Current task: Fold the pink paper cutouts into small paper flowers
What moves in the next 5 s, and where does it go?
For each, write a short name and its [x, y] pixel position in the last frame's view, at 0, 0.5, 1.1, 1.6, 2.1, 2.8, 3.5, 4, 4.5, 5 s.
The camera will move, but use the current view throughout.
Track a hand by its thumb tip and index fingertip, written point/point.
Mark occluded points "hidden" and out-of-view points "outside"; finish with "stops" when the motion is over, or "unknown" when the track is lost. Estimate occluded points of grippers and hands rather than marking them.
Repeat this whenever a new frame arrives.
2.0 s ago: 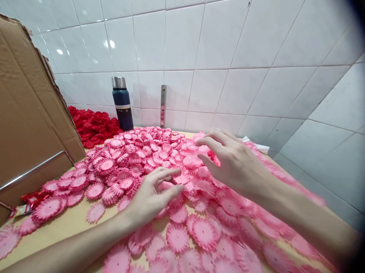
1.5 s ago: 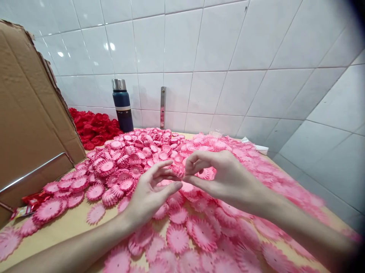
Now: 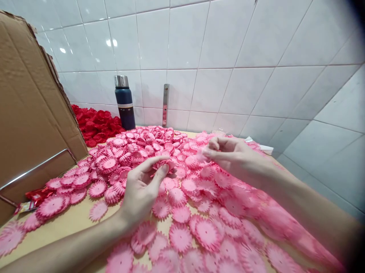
stack of pink paper flower cutouts: [165, 167] [180, 176] [179, 175] [178, 180] [179, 174] [174, 174] [182, 179] [177, 174] [177, 177] [178, 185]
left hand: [170, 167]/[171, 158] [182, 184]/[183, 165] [182, 181]/[181, 166] [186, 187]/[181, 185] [177, 173]/[180, 181] [171, 169]/[174, 176] [189, 195]/[183, 185] [174, 172]/[175, 176] [183, 184]/[179, 184] [184, 190]/[179, 193]
right hand: [204, 152]/[217, 153] [183, 177]/[184, 172] [187, 178]/[194, 171] [184, 184]/[197, 171] [185, 180]/[195, 172] [193, 172]/[187, 177] [184, 184]/[190, 171] [195, 174]/[200, 164] [188, 169]/[199, 182] [180, 194]/[194, 202]

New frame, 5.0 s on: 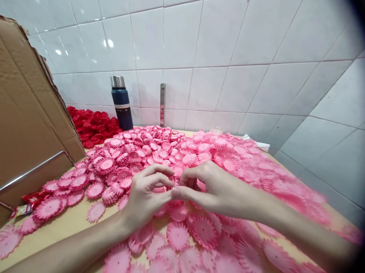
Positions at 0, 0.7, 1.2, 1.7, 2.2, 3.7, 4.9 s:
left hand: [180, 189]/[176, 192] [180, 185]/[172, 193] [172, 175]/[184, 177] [178, 180]/[173, 179] [180, 179]/[177, 173] [187, 199]/[183, 175] [184, 187]/[180, 190]
right hand: [175, 193]/[190, 201] [216, 143]/[241, 153] [177, 185]/[190, 189] [188, 176]/[197, 187] [211, 143]/[214, 152] [182, 183]/[204, 171] [179, 181]/[201, 173]

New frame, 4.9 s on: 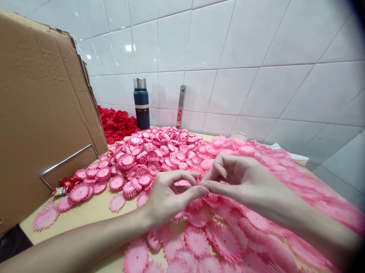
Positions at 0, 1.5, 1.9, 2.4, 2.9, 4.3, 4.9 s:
left hand: [208, 191]/[202, 193] [193, 182]/[197, 188] [193, 180]/[196, 185] [197, 179]/[199, 184] [194, 176]/[195, 183] [194, 179]/[189, 188] [200, 175]/[197, 184]
right hand: [203, 183]/[228, 179] [213, 184]/[214, 191] [215, 182]/[209, 196] [216, 177]/[212, 191] [205, 179]/[204, 179] [237, 147]/[238, 151] [207, 181]/[204, 184]

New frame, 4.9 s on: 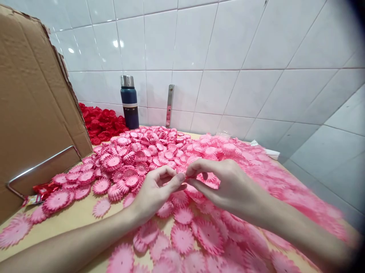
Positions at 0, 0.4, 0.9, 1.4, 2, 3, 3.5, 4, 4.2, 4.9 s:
left hand: [185, 174]/[182, 183] [187, 179]/[184, 180] [187, 181]/[187, 184] [186, 180]/[187, 185] [187, 181]/[186, 186] [188, 182]/[191, 186] [186, 180]/[189, 180] [183, 174]/[178, 167] [182, 175]/[179, 174] [191, 183]/[186, 180]
right hand: [192, 179]/[189, 182] [192, 182]/[192, 178] [193, 180]/[195, 178] [192, 178]/[196, 177] [189, 179]/[193, 177] [190, 182]/[191, 178] [193, 173]/[196, 168] [190, 186]/[193, 173] [191, 189]/[191, 171] [189, 184]/[189, 172]

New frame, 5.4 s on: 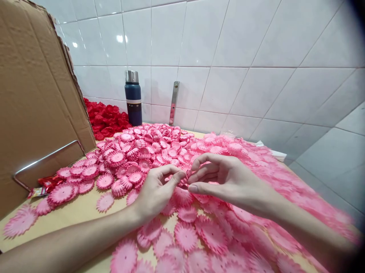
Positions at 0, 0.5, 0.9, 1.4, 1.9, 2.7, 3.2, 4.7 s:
left hand: [187, 173]/[189, 180] [190, 175]/[188, 168] [193, 174]/[192, 176] [190, 173]/[188, 163] [191, 176]/[191, 168] [192, 177]/[191, 164] [193, 178]/[191, 166] [193, 179]/[191, 182]
right hand: [190, 191]/[191, 173] [193, 181]/[194, 170] [194, 176]/[195, 169] [192, 183]/[194, 171] [192, 182]/[193, 169] [193, 179]/[198, 172] [194, 183]/[198, 173] [193, 178]/[212, 174]

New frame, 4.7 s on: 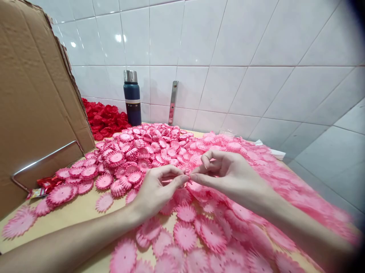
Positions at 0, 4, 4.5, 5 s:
stack of pink paper flower cutouts: [188, 176] [182, 181] stops
left hand: [192, 179]/[190, 182] [184, 178]/[187, 185] [184, 177]/[187, 184] [184, 173]/[187, 183]

